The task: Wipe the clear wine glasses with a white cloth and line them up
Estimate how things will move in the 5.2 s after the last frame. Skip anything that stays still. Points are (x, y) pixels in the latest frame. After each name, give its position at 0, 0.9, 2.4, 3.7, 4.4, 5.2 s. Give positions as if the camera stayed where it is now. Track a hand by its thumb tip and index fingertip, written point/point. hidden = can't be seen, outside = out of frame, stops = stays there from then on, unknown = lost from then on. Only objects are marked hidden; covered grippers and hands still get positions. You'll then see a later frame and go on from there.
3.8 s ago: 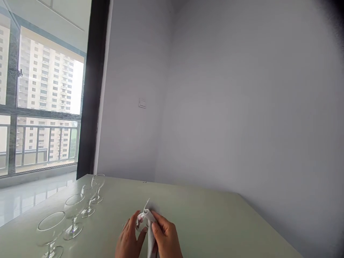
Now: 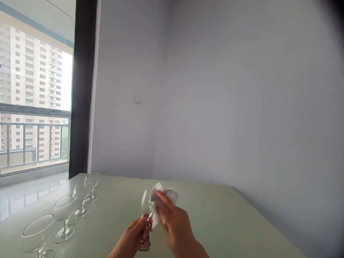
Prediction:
white cloth: (160, 201) (149, 218) (141, 247) (152, 246) (147, 255) (152, 255)
clear wine glass: (146, 215) (151, 219) (130, 210) (202, 195) (201, 198) (201, 198)
clear wine glass: (39, 238) (39, 238) (39, 238) (39, 238) (39, 238) (110, 224)
left hand: (146, 216)/(150, 228) (148, 220)/(150, 226) (136, 209)/(129, 205) (150, 250)/(158, 231) (143, 222)/(146, 215) unknown
right hand: (161, 216)/(154, 202) (160, 211)/(150, 216) (145, 224)/(141, 231) (197, 203)/(199, 205) (167, 238)/(166, 243) (151, 239)/(150, 244)

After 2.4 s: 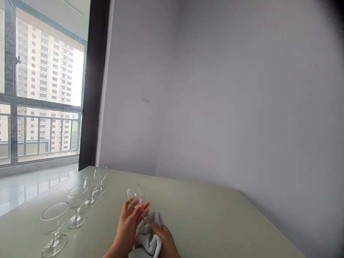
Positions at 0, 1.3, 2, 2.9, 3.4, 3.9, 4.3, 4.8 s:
white cloth: (147, 240) (156, 241) (152, 248) (157, 249) (166, 232) (156, 238) (161, 240) (163, 238)
clear wine glass: (138, 204) (208, 195) (207, 198) stops
clear wine glass: (55, 228) (55, 228) (55, 228) (119, 218) (143, 214) (150, 227) (156, 232) (160, 224)
left hand: (143, 204)/(136, 199) (154, 244)/(162, 226) (149, 217)/(152, 210) unknown
right hand: (152, 219)/(147, 225) (201, 203)/(203, 205) (171, 234)/(170, 239) (157, 234)/(155, 238) (169, 215)/(169, 214) outside/(145, 245) (162, 252)/(158, 239) (167, 232)/(164, 232)

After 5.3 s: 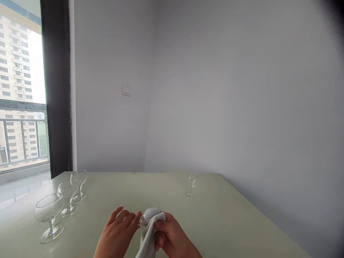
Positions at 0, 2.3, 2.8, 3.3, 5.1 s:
white cloth: (150, 231) (143, 223) (150, 218) (156, 213) hidden
clear wine glass: (147, 218) (144, 212) (134, 223) (126, 220) (194, 198)
left hand: (135, 224)/(143, 215) (144, 224)/(137, 213) (140, 221)/(140, 213) (131, 208)/(125, 207) unknown
right hand: (152, 224)/(149, 226) (148, 224)/(142, 221) unknown

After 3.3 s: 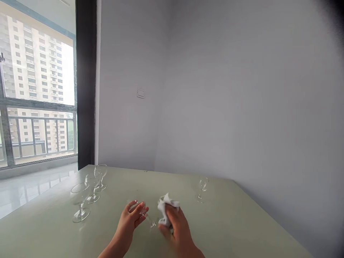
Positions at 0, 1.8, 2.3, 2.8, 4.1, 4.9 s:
white cloth: (167, 210) hidden hidden (160, 236) (161, 224) (152, 220)
clear wine glass: (141, 212) (205, 201) (219, 189) (215, 189) stops
clear wine glass: (80, 201) (80, 201) (80, 201) (80, 201) (92, 190) (143, 209)
right hand: (160, 226)/(160, 207) (199, 206)/(197, 205) (212, 194)/(214, 194) (215, 198)/(215, 197) (162, 210)/(162, 209) (154, 226)/(145, 215)

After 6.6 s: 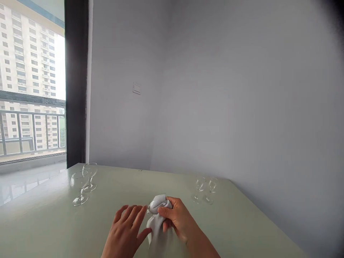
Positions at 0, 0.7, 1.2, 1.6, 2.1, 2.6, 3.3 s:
white cloth: (158, 219) (173, 201) (160, 193) (156, 203) (143, 213) (142, 237) hidden
clear wine glass: (154, 207) (151, 221) (154, 219) (153, 212) (148, 214) (139, 214) (128, 210)
left hand: (147, 224)/(147, 209) (145, 228)/(152, 235) (149, 220)/(158, 244) (144, 215)/(150, 235) (145, 213)/(140, 215) (144, 215)/(139, 200) (136, 207)/(126, 199)
right hand: (157, 209)/(155, 210) (180, 201)/(173, 203) (164, 201)/(156, 194) (169, 194)/(155, 196) (154, 213)/(145, 217) (149, 214)/(139, 228) unknown

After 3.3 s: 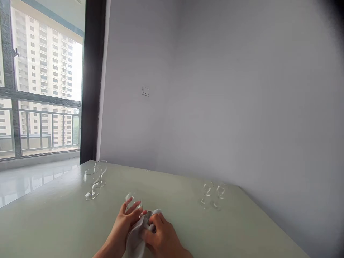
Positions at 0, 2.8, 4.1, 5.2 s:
white cloth: hidden (130, 234) (157, 224) (154, 221)
clear wine glass: (135, 208) (232, 198) stops
clear wine glass: (91, 184) (91, 184) (127, 184) (149, 211)
left hand: (143, 206)/(133, 197) (155, 225)/(158, 222) (131, 190)/(128, 187) (142, 218)/(151, 207)

